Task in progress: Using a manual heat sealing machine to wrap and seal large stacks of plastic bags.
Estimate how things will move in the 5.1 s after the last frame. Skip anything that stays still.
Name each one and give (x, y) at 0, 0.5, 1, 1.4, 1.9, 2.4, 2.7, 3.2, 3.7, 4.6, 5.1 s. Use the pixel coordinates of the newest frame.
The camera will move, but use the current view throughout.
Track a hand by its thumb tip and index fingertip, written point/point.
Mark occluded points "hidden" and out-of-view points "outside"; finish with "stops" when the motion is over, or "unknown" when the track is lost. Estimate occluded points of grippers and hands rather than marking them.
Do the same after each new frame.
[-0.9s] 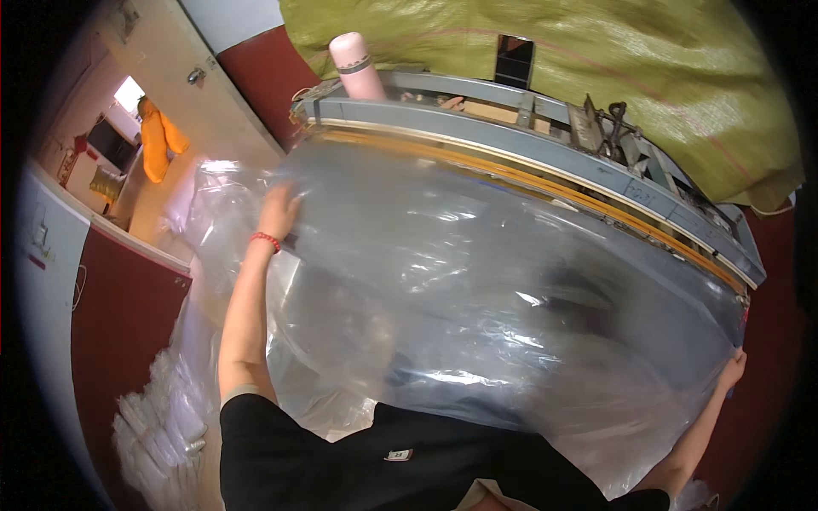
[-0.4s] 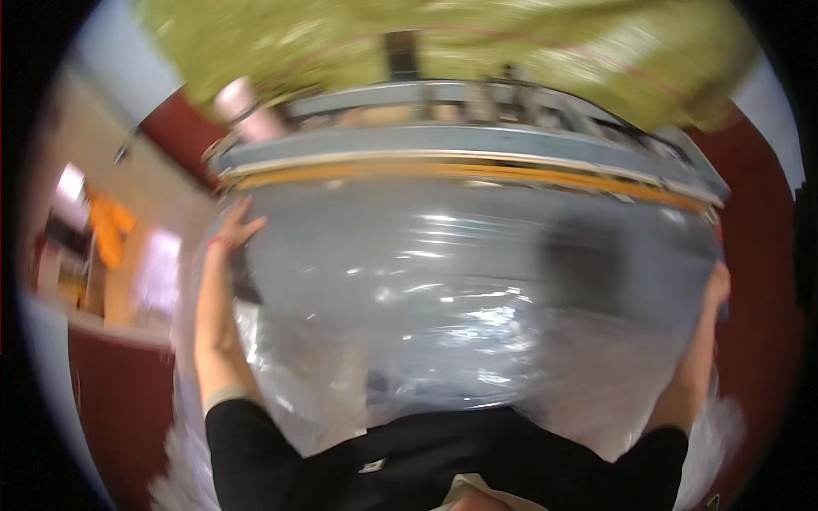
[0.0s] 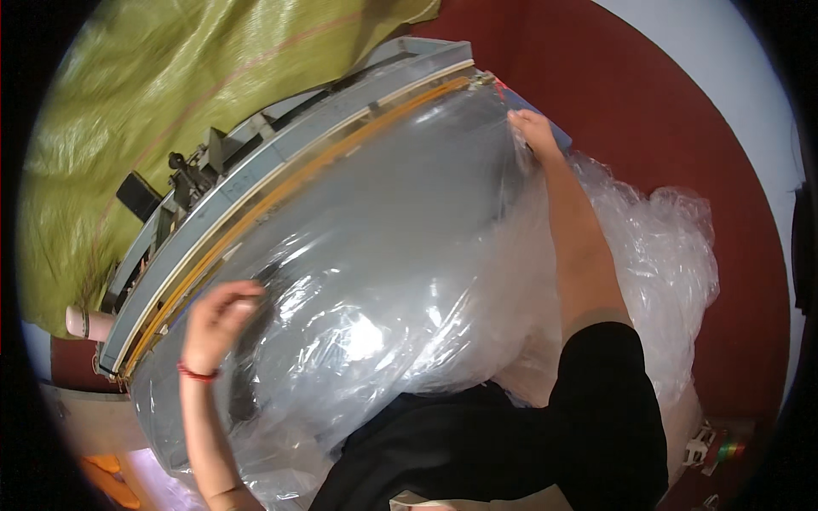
large clear plastic film: (390, 287) (390, 294) (324, 405) (307, 358) (324, 361) (317, 357) (318, 324) (317, 301) (309, 309) (267, 407) (355, 402)
left hand: (247, 318)/(252, 302) (500, 350)/(506, 331) outside/(150, 510) (127, 420)/(113, 400) (197, 375)/(183, 366) (181, 351)/(177, 353) (139, 357)/(145, 356) (140, 353)/(145, 359) (138, 359)/(139, 360) (202, 456)/(203, 449) (228, 495)/(222, 484)
right hand: (509, 113)/(509, 123) (509, 111)/(509, 124) (522, 107)/(518, 111) (529, 107)/(526, 113) (533, 106)/(532, 114) (580, 100)/(574, 98) (497, 83)/(499, 87) (446, 89)/(452, 92) (444, 84)/(444, 90) (205, 325)/(209, 319) (619, 136)/(624, 139)

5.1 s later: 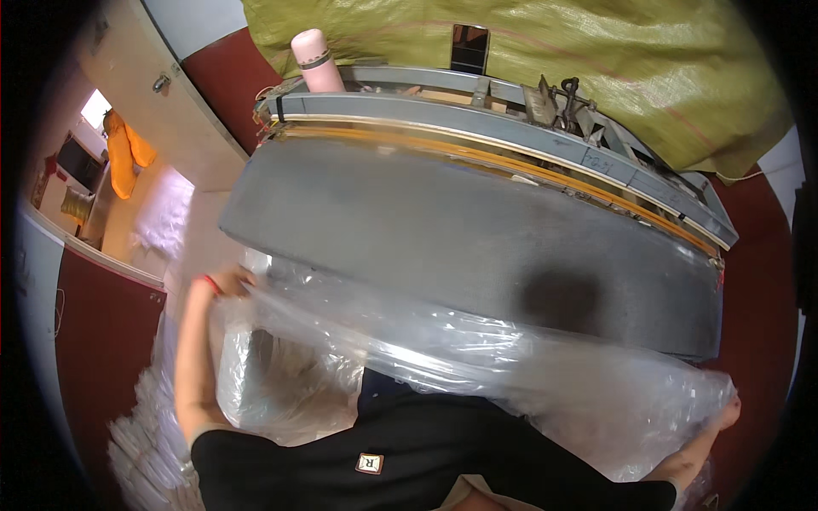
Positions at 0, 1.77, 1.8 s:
large clear plastic film: (473, 364) (536, 350) (535, 352)
left hand: (245, 295)/(252, 283) (634, 395)/(638, 401) (633, 384)/(639, 385)
right hand: (735, 384)/(734, 389) (720, 319)/(720, 327) (720, 322)/(721, 330)

